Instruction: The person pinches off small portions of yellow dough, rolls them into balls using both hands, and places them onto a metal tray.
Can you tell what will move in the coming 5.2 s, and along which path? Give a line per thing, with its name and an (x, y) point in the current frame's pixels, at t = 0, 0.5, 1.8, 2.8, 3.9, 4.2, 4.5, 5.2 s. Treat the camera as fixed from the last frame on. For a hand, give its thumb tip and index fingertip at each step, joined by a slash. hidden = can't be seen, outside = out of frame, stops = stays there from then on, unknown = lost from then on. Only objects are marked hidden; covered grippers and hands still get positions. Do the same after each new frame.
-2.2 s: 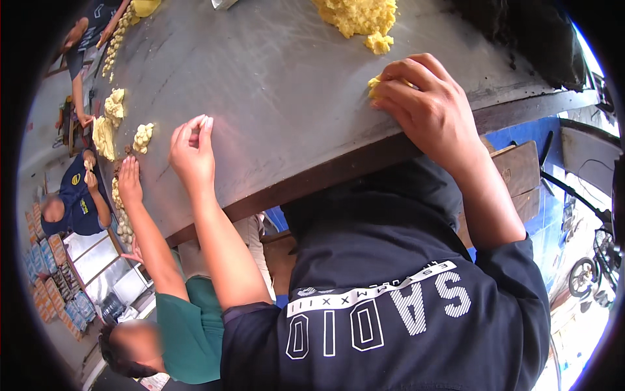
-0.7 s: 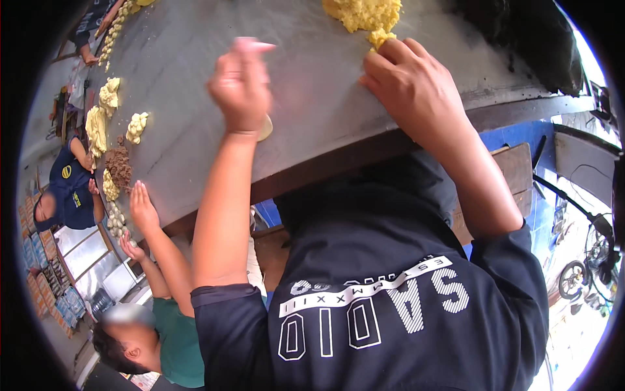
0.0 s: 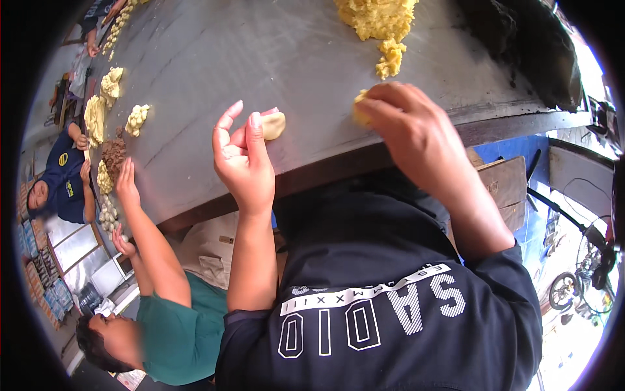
small pale dough piece: (271, 125) (294, 134) (300, 140) (327, 171) (302, 122) (313, 124) (302, 135) (296, 134)
small yellow dough portion: (362, 108) (301, 135) (302, 141) hidden hidden hidden hidden hidden
small yellow dough portion: hidden hidden hidden hidden (375, 72) (365, 73) (355, 74) (370, 77)
left hand: (256, 118)/(248, 105) (316, 132)/(306, 124) (246, 132)/(315, 127) (354, 188)/(333, 162) (310, 133)/(316, 102) (318, 128)/(314, 82) (303, 141)/(297, 106) (296, 133)/(285, 129)
right hand: (383, 124)/(365, 108) (320, 146)/(306, 132) (331, 118)/(319, 87) (328, 161)/(307, 122) (394, 72)/(378, 66) (367, 44)/(378, 46) (385, 81)/(377, 81) (379, 90)/(374, 74)

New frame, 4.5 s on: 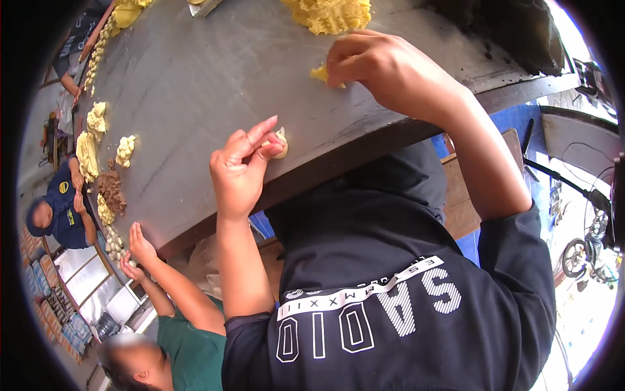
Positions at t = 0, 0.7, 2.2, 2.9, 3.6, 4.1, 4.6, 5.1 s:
large yellow dough mound: (329, 14) (329, 14) (329, 14) (340, 9) (326, 17) (347, 15) (328, 38) (343, 54)
bunch of small pale dough pieces: (125, 151) (125, 151) (127, 146) (153, 110) (164, 93) stops
small yellow dough portion: (321, 74) (338, 75) (335, 84) (356, 66) hidden hidden hidden hidden
left hand: (281, 149)/(269, 117) (273, 143)/(262, 140) (138, 130)/(132, 137) (253, 64)/(240, 49) outside (304, 36)/outside (302, 28)/(291, 9) (285, 60)/(266, 38)
right hand: (351, 77)/(343, 78) (347, 86)/(339, 72) (337, 98)/(342, 87) outside (313, 36)/outside (317, 75)/(296, 15) (329, 18)/(320, 3) outside

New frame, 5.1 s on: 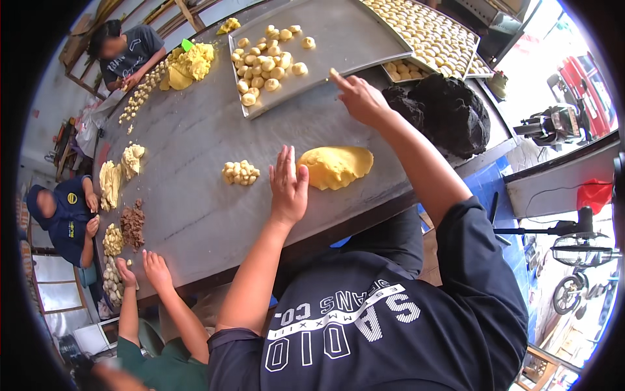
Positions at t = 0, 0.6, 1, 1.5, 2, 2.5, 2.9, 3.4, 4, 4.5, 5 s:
large yellow dough mound: (335, 166) (335, 166) (340, 167) (296, 169) (330, 144) (320, 148) stops
small pale dough piece: hidden hidden hidden hidden hidden hidden hidden (245, 203) (234, 209) (270, 220) (283, 216)
left hand: (303, 167)/(290, 148) (282, 145)/(286, 134) (320, 148)/(328, 137) (267, 157)/(282, 147) (244, 132)/(240, 119) (232, 181)/(235, 181) (226, 186)/(231, 192) (251, 209)/(240, 203) (226, 211)/(222, 205) (273, 225)/(268, 212) (284, 223)/(280, 212)
right hand: (342, 97)/(333, 81) (315, 132)/(308, 127) (331, 188)/(330, 142) (293, 181)/(283, 156) (327, 154)/(336, 122) (334, 172)/(319, 153) (349, 195)/(334, 189) (335, 202)/(331, 194) (331, 194)/(328, 186) (331, 188)/(331, 180) (336, 191)/(329, 180)

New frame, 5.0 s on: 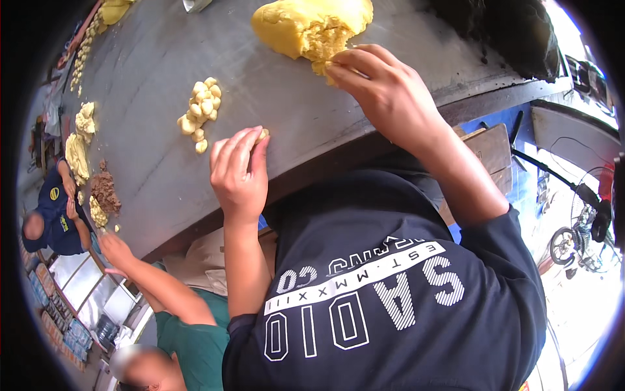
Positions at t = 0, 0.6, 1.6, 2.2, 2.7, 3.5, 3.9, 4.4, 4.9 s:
small pale dough piece: (263, 135) (269, 137) (265, 141) (270, 133) (294, 155) (279, 137) (284, 139) (291, 147) (283, 149)
small yellow dough portion: (332, 74) (349, 84) (336, 91) (275, 131) (277, 133) (279, 138) (286, 138) (291, 144) hidden
left hand: (268, 142)/(259, 128) (284, 76)/(263, 80) (252, 135)/(248, 131) (289, 129)/(280, 116) (331, 167)/(300, 133) (275, 125)/(289, 125) (318, 148)/(294, 130) (332, 157)/(300, 138) (327, 153)/(299, 144)
right hand: (346, 90)/(333, 73) (347, 103)/(344, 88) (349, 104)/(332, 91) (297, 142)/(289, 137) (289, 135)/(264, 114) (337, 92)/(334, 89) (336, 75)/(326, 62) (310, 146)/(303, 129) (322, 88)/(314, 76)

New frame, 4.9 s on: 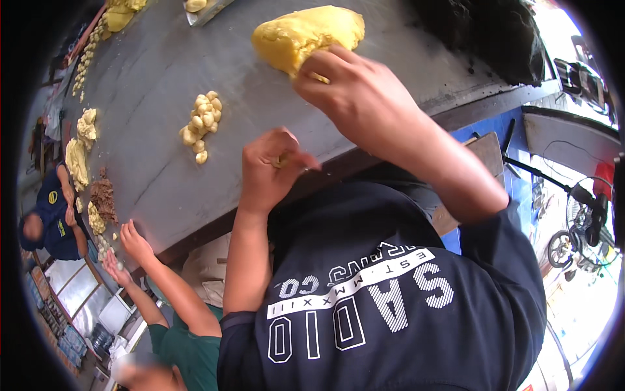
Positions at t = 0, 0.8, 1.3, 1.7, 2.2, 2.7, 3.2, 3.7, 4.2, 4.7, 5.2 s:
small pale dough piece: (280, 160) (277, 140) (278, 145) (275, 144) (274, 149) (273, 151) hidden hidden hidden hidden hidden
small pale dough piece: (201, 157) (201, 157) (201, 157) (201, 157) (201, 157) (201, 157) (201, 154) (246, 149) (255, 146) (258, 148) (260, 150)
small yellow dough portion: hidden (324, 93) (332, 99) (325, 89) (332, 103) (331, 107) (326, 100) (342, 99) (340, 103) (334, 91) (340, 106)
left hand: (322, 165)/(296, 156) (280, 146)/(280, 123) (281, 150)/(275, 115) (281, 141)/(268, 111) (272, 143)/(263, 143) (270, 140)/(264, 140) (197, 148)/(189, 149) (247, 155)/(241, 142) (269, 157)/(260, 135) (299, 78)/(282, 87) (246, 150)/(238, 144)
right hand: (317, 103)/(310, 92) (347, 110)/(322, 98) (334, 118)/(326, 112) (341, 122)/(325, 106) (347, 119)/(334, 115) (350, 115)/(337, 110) (341, 116)/(328, 104) (350, 105)/(350, 85) (332, 118)/(333, 108) (337, 110)/(333, 95) (359, 112)/(347, 103)

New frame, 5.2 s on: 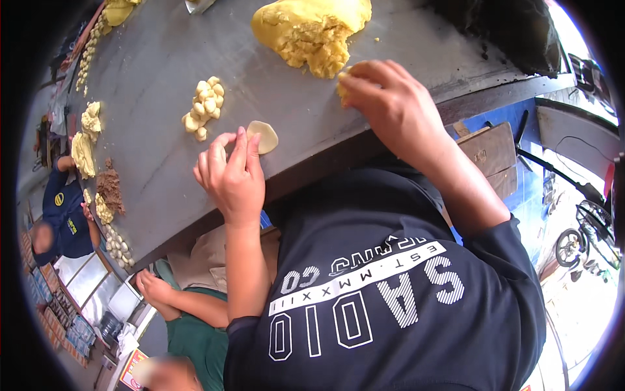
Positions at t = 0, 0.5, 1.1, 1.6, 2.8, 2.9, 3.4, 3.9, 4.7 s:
small pale dough piece: (262, 137) (272, 105) (284, 152) (274, 126) (258, 134) (257, 144) (251, 144) (264, 123) (273, 140)
small yellow dough portion: (345, 90) (279, 103) (285, 151) (275, 124) (259, 132) hidden hidden hidden hidden
left hand: (248, 138)/(239, 132) (243, 116)/(249, 87) (331, 171)/(292, 143) (272, 118)/(289, 118) (304, 138)/(274, 140) (299, 141)/(273, 147) (291, 156)/(272, 144) (277, 131)/(277, 114) (274, 137)/(258, 106)
right hand: (365, 96)/(352, 86) (300, 121)/(289, 111) (292, 142)/(275, 113) (342, 87)/(338, 80) (335, 74)/(329, 70) (336, 90)/(332, 85) (292, 77)/(291, 66) (322, 64)/(318, 58) (336, 108)/(318, 94)

